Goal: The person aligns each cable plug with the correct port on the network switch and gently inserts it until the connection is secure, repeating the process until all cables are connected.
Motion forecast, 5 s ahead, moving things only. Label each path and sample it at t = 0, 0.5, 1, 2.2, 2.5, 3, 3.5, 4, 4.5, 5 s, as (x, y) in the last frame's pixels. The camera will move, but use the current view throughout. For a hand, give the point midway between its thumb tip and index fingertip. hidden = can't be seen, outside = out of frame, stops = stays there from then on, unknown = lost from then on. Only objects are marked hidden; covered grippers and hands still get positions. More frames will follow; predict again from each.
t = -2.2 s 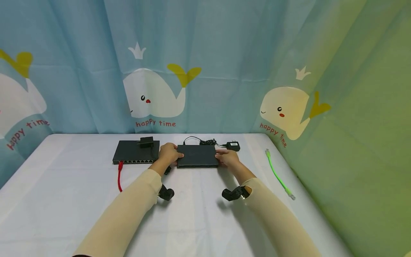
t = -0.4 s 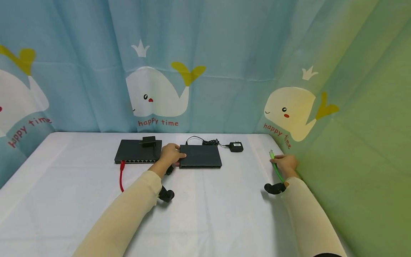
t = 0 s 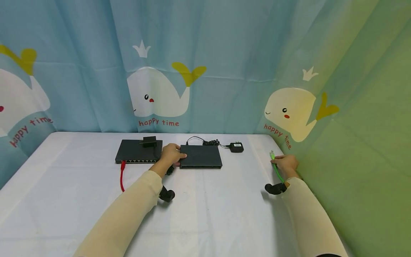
green ethernet cable: (280, 176) (277, 178) (273, 183) (251, 188) (246, 191) (235, 197) (227, 201) (219, 202) stops
right hand: (282, 161) (277, 162) (269, 163) (247, 167) (241, 169) (231, 173) (225, 176) (222, 177) stops

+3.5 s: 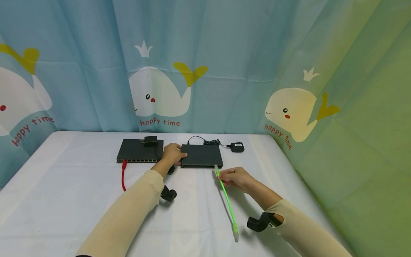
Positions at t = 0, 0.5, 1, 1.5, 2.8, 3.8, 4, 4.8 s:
green ethernet cable: (228, 201) (220, 202) (219, 201) (218, 200) (215, 198) (216, 198) stops
right hand: (226, 176) (223, 177) (222, 177) (221, 176) (220, 173) (226, 169) stops

